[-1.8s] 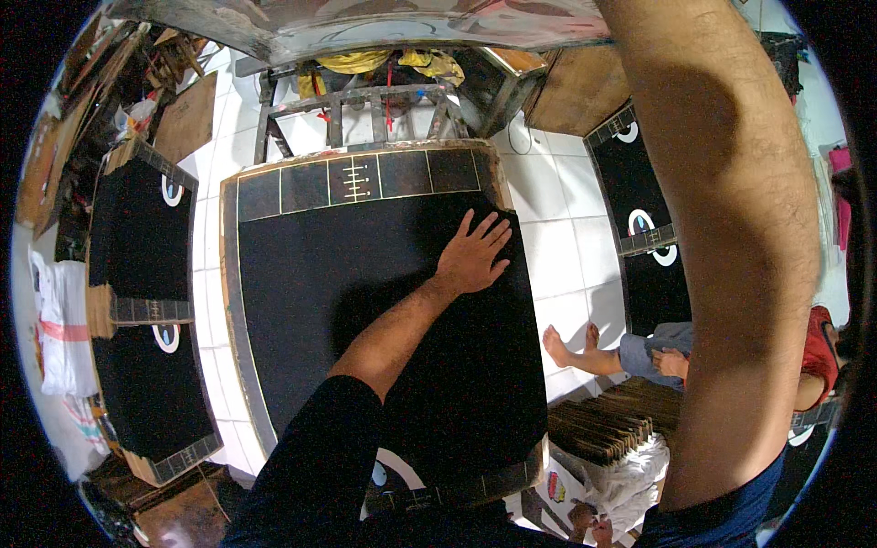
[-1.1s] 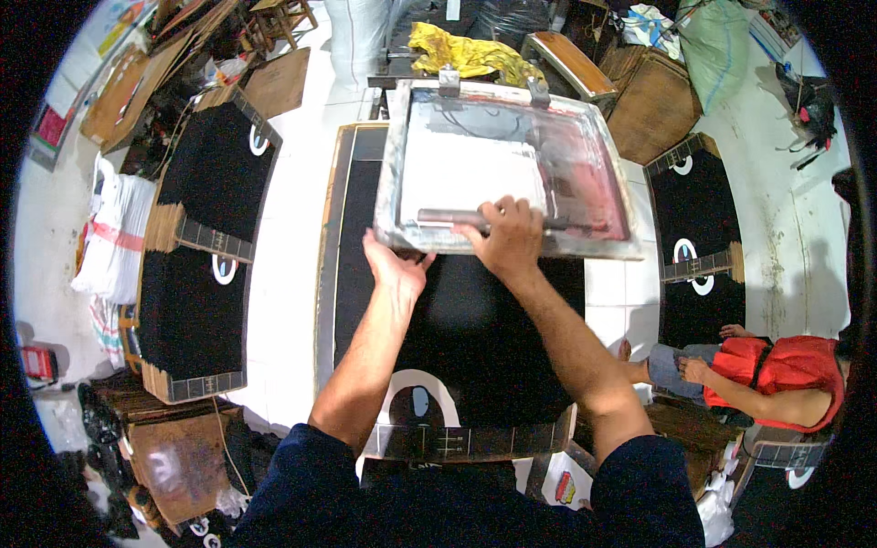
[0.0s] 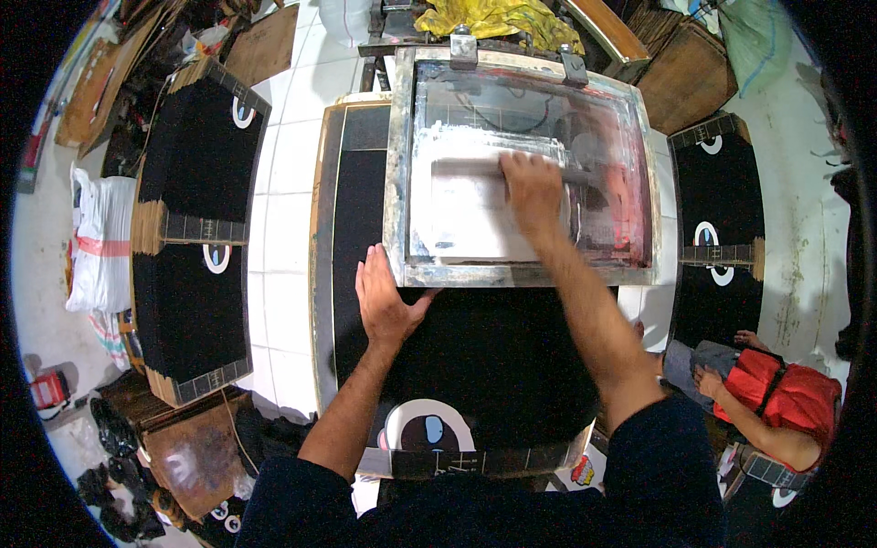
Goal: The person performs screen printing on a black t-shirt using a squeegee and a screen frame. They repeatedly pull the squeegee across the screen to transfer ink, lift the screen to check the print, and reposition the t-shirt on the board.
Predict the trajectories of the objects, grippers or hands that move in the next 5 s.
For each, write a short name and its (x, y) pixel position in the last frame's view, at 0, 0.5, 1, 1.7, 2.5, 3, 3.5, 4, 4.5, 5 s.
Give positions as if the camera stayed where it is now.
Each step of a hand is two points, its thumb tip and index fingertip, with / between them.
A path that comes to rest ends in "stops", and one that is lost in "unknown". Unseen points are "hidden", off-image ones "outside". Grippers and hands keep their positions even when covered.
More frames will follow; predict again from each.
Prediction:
hinged screen printing frame: (523, 167) (524, 171) (524, 174) (529, 172) (525, 173) (526, 169) (568, 138) (562, 2) (548, 4) (589, 18)
wooden squeegee: (507, 171) (509, 156) (508, 136) (513, 238) (505, 164) (513, 258) (579, 113) outside outside outside
board with black t-shirt: hidden hidden hidden hidden hidden hidden hidden hidden (361, 324) (289, 362)
left hand: (434, 287)/(379, 246) (435, 287)/(378, 246) (434, 288)/(379, 246) (436, 282)/(372, 235) (436, 286)/(373, 251) (434, 283)/(376, 248) (434, 188)/(310, 118) (345, 394)/(344, 396) (348, 430)/(344, 426) (236, 356)/(231, 361)
right hand: (505, 168)/(503, 154) (509, 164)/(506, 152) (505, 135)/(502, 124) (518, 247)/(508, 230) (511, 177)/(513, 151) (519, 264)/(514, 244) (541, 134)/(613, 102) outside outside outside

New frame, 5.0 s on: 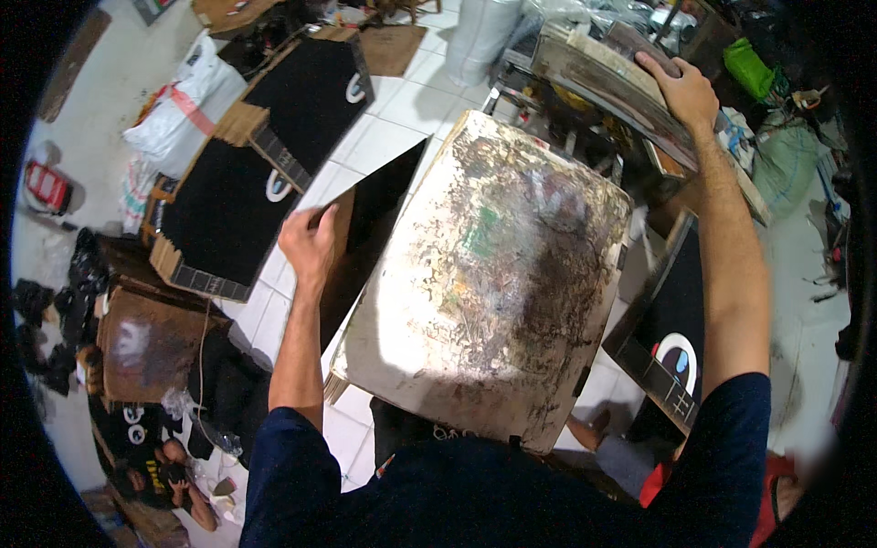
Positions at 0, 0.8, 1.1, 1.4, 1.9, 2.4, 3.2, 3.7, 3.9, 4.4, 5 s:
hinged screen printing frame: (637, 110) (638, 120) (632, 114) (641, 111) (651, 131) (643, 122) (637, 115) (633, 110) (631, 108) (619, 169) (572, 203)
wooden squeegee: (650, 55) (645, 69) (647, 69) hidden hidden hidden hidden hidden hidden (607, 159) (548, 230)
board with black t-shirt: (367, 240) (446, 264) (455, 262) (471, 261) (483, 304) (489, 296) (487, 294) (486, 292) (491, 293) (494, 274) (494, 274)
left hand: (329, 211)/(318, 215) (539, 428)/(547, 417) (321, 299)/(302, 300) (300, 314)/(306, 338) (327, 335)/(321, 346) (346, 350)/(325, 341) (344, 344)/(324, 328) (344, 344)/(321, 324) (349, 343)/(325, 323) (454, 151)/(473, 159) (480, 261)/(455, 206)
right hand: (641, 62)/(676, 60) (624, 66)/(657, 63) (632, 65)/(666, 62) (637, 59)/(670, 69) (633, 64)/(664, 75) (638, 45)/(672, 59) (642, 36)/(671, 44) unknown

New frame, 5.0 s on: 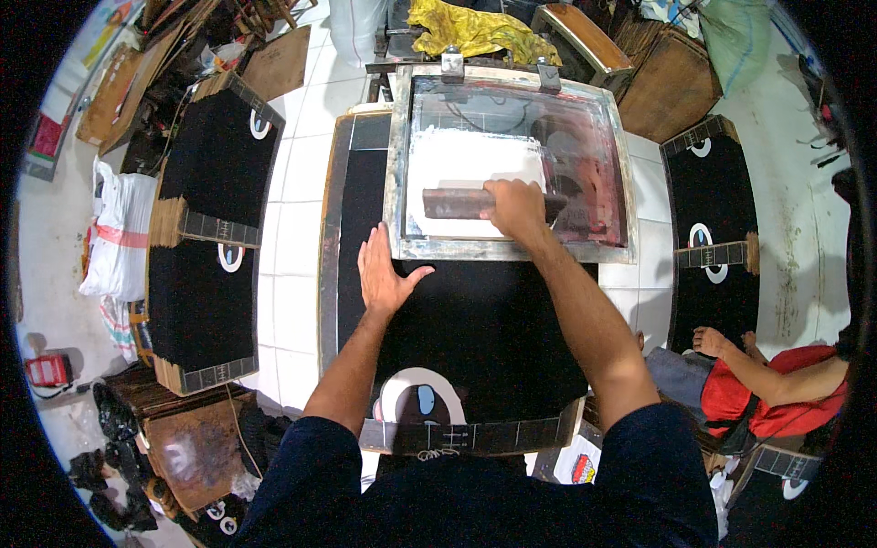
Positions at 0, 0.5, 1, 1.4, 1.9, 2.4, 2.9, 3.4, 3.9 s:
hinged screen printing frame: (510, 162) (504, 163) (503, 165) (507, 175) (507, 177) (511, 180) (510, 170) (505, 166) (501, 164)
wooden squeegee: (493, 205) (487, 127) (486, 124) (472, 194) (477, 180) (492, 163) (491, 203) (492, 162) (489, 128)
right hand: (481, 215)/(488, 198) (480, 140)/(486, 118) (483, 134)/(480, 118) (473, 193)/(462, 182) (473, 176)/(467, 171) (498, 163)/(497, 150) (490, 208)/(487, 195) (496, 168)/(490, 152) (491, 132)/(487, 118)

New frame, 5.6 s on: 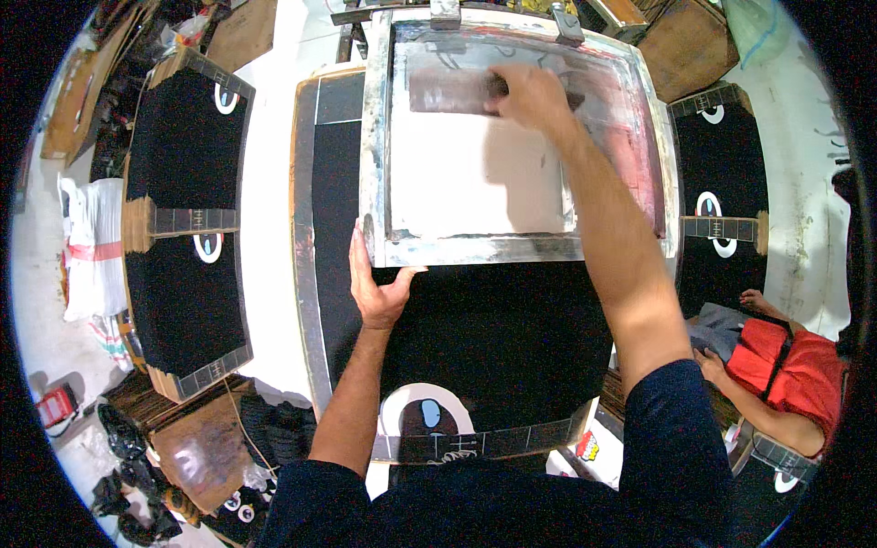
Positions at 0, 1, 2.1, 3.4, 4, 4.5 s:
hinged screen printing frame: (518, 137) (598, 47) outside outside outside outside
wooden squeegee: (493, 93) outside hidden outside hidden hidden
board with black t-shirt: hidden hidden (343, 300) (373, 257) (416, 244) (459, 283)
left hand: (426, 265)/(355, 229) (357, 127)/(243, 69) (327, 410)/(326, 409) (465, 407)/(448, 382) (281, 408)/(300, 426) (344, 420)/(321, 411)
right hand: (489, 110)/(493, 78) outside unknown

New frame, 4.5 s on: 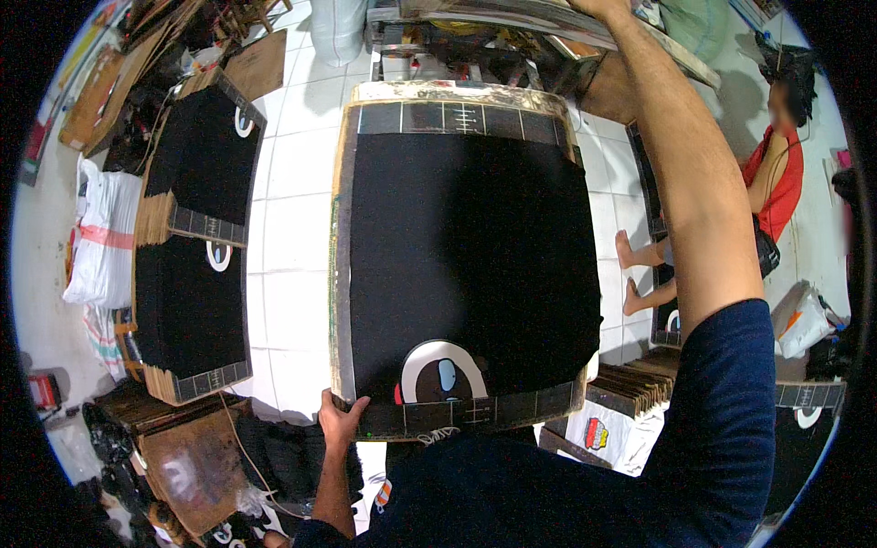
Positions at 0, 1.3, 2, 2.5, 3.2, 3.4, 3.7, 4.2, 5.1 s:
hinged screen printing frame: (548, 21) outside (534, 14) outside outside outside outside outside (510, 131)
wooden squeegee: hidden hidden hidden hidden outside hidden hidden hidden (500, 176)
board with black t-shirt: (466, 267) (472, 255) (469, 254) (468, 254) (467, 240) stops
left hand: (365, 397)/(339, 393) (367, 396)/(331, 382) (369, 395)/(332, 385) (366, 392)/(328, 383) (378, 335)/(330, 316) (435, 208)/(393, 177) (500, 128)/(472, 102) (499, 129)/(475, 102) (400, 210)/(395, 217)
right hand: outside outside outside outside outside outside outside outside (478, 183)/(496, 168)

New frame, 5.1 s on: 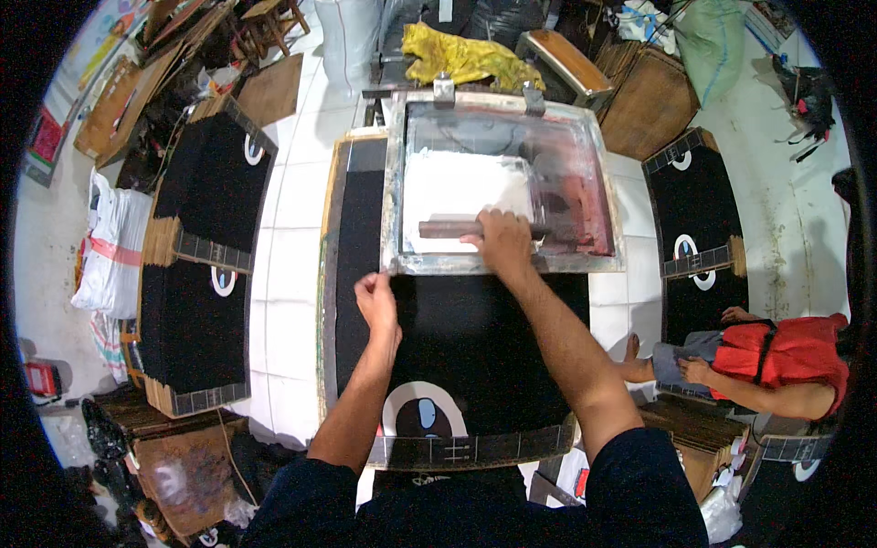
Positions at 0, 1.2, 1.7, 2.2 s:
wooden squeegee: (486, 230) (479, 177) (483, 224) (482, 186)
left hand: (383, 263)/(381, 268) (422, 288)/(375, 250) stops
right hand: (463, 238)/(483, 222) (484, 181)/(479, 169) (486, 222)/(479, 207) (482, 188)/(477, 174)

